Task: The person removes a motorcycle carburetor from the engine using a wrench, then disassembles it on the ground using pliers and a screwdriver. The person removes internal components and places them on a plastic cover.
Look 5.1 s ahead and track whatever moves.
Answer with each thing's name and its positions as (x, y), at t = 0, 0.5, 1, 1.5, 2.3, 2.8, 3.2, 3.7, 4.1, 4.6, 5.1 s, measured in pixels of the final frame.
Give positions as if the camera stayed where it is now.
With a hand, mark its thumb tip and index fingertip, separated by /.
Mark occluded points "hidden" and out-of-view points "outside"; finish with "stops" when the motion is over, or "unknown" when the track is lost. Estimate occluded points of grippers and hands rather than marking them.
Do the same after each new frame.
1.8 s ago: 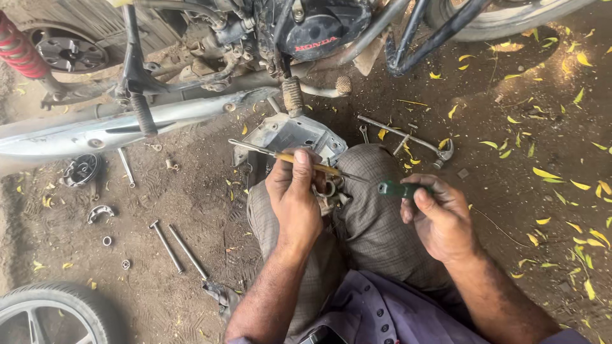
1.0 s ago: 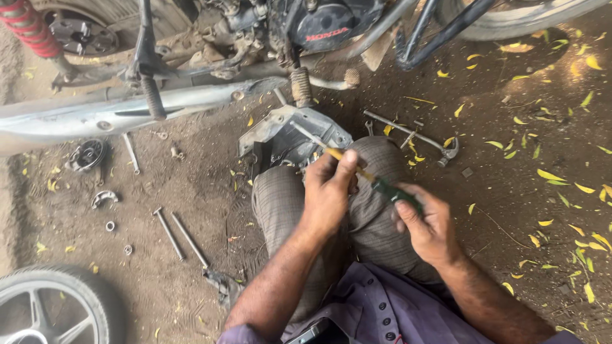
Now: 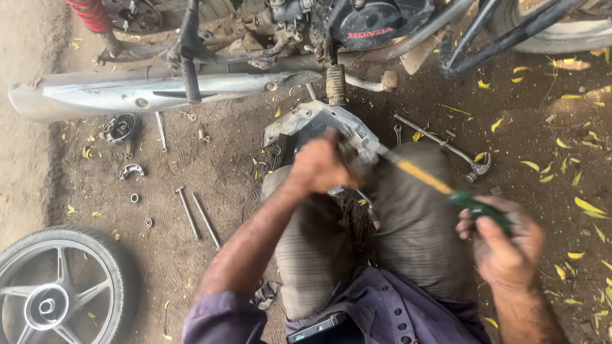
green-handled screwdriver: (447, 191) (410, 184) (406, 185) (388, 170) (367, 153) (377, 146) (372, 154) (371, 150) (368, 150) (367, 150) (373, 142)
metal carburetor body: (346, 159) (321, 134) (314, 138) (308, 137) (294, 140) (295, 140) (295, 144) (294, 142) (292, 143) (292, 143) (304, 133)
round metal carburetor cover: hidden (341, 132) (337, 136) (331, 137) (314, 139) (315, 137) (312, 144) (313, 143) (311, 144) (311, 143) (319, 137)
left hand: (357, 177)/(338, 145) (333, 141)/(314, 131) (334, 144)/(315, 131) (332, 144)/(305, 140) (311, 145)/(282, 143) (312, 145)/(279, 146) (313, 146)/(282, 151) (311, 146)/(280, 150) (311, 146)/(279, 150) (309, 145)/(279, 150) (321, 137)/(288, 143)
right hand: (486, 224)/(481, 207) (444, 205)/(444, 192) (441, 202)/(441, 190) (423, 179)/(434, 165) (403, 149)/(401, 133) (411, 142)/(409, 127) (405, 143)/(399, 142) (398, 141)/(396, 139) (398, 148)/(394, 138) (395, 147)/(391, 139) (386, 141)/(385, 138)

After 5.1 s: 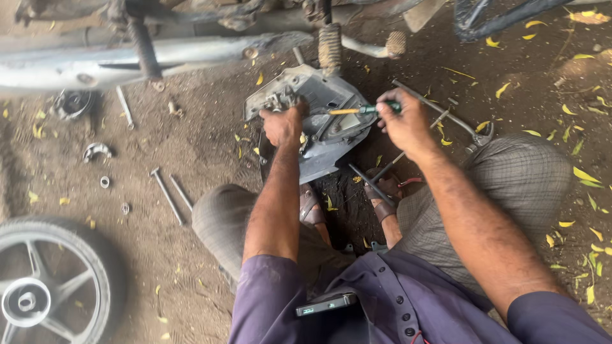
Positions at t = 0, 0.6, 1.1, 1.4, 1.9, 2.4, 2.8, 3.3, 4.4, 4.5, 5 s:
green-handled screwdriver: (361, 110) (359, 124) (377, 96) (331, 126) (339, 114) (390, 135) (395, 101) (402, 124) (387, 133) (385, 131) (376, 116)
metal carburetor body: (283, 103) (281, 102) (271, 103) (271, 110) (263, 116) (240, 124) (257, 118) (296, 127) (292, 127) (292, 128) (281, 131)
round metal carburetor cover: (300, 105) (296, 100) (287, 96) (288, 101) (281, 107) (256, 111) (274, 112) (309, 130) (310, 129) (311, 128) (301, 129)
left hand: (303, 106)/(266, 114) (296, 99)/(268, 114) (280, 99)/(276, 95) (285, 112)/(257, 111) (286, 115)/(247, 124) (255, 121)/(234, 127) (268, 126)/(253, 117) (300, 144)/(289, 112) (310, 142)/(282, 121) (313, 139)/(281, 124) (303, 138)/(266, 133)
right hand: (376, 108)/(375, 104) (369, 127)/(367, 121) (407, 76)/(401, 77) (308, 128)/(314, 131) (320, 119)/(323, 123) (377, 107)/(380, 120) (427, 74)/(411, 85) (423, 129)/(438, 112) (401, 137)/(440, 121) (405, 139)/(463, 101) (416, 120)/(422, 110)

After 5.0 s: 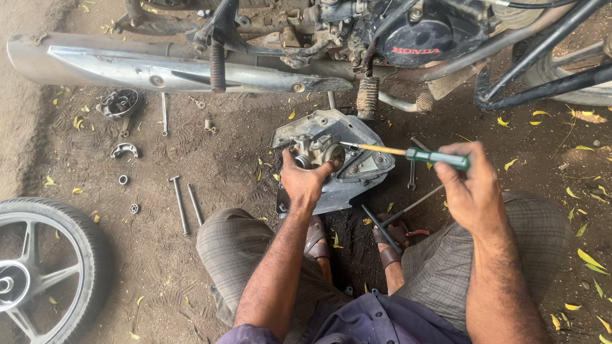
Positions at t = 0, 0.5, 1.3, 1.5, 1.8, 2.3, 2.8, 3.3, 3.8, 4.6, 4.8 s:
green-handled screwdriver: (405, 153) (405, 152) (408, 150) (408, 152) (410, 149) (409, 151) (417, 148) (465, 138) (379, 144) (388, 177) (373, 171)
metal carburetor body: (315, 152) (314, 151) (317, 149) (316, 150) (318, 148) (317, 148) (320, 147) (323, 150) (327, 150) (309, 140) (321, 143)
round metal carburetor cover: (332, 155) (333, 154) (335, 152) (334, 153) (336, 152) (335, 151) (339, 151) (338, 151) (343, 157) (328, 141) (343, 150)
left hand: (334, 162)/(300, 152) (332, 161)/(303, 151) (335, 159)/(302, 152) (336, 160)/(302, 150) (337, 159)/(302, 149) (335, 159)/(301, 150) (338, 158)/(306, 149) (333, 159)/(316, 146) (343, 167)/(308, 142) (330, 151)/(298, 142) (340, 157)/(305, 138)
right hand: (440, 163)/(445, 156) (438, 161)/(440, 150) (442, 165)/(446, 147) (440, 163)/(444, 143) (444, 165)/(451, 150) (441, 166)/(445, 146) (452, 160)/(463, 142) (517, 129)/(496, 126) (363, 147)/(370, 151) (372, 166)/(378, 168) (368, 158)/(362, 155)

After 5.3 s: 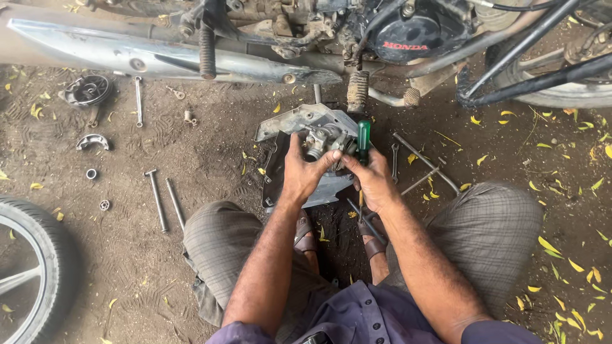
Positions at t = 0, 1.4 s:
green-handled screwdriver: (363, 164) (377, 164)
metal carburetor body: (325, 143) (291, 139)
round metal carburetor cover: (346, 146) (365, 154)
left hand: (340, 155)/(312, 132) (307, 137)/(282, 135)
right hand: (345, 159)/(349, 157) (365, 154)/(367, 146)

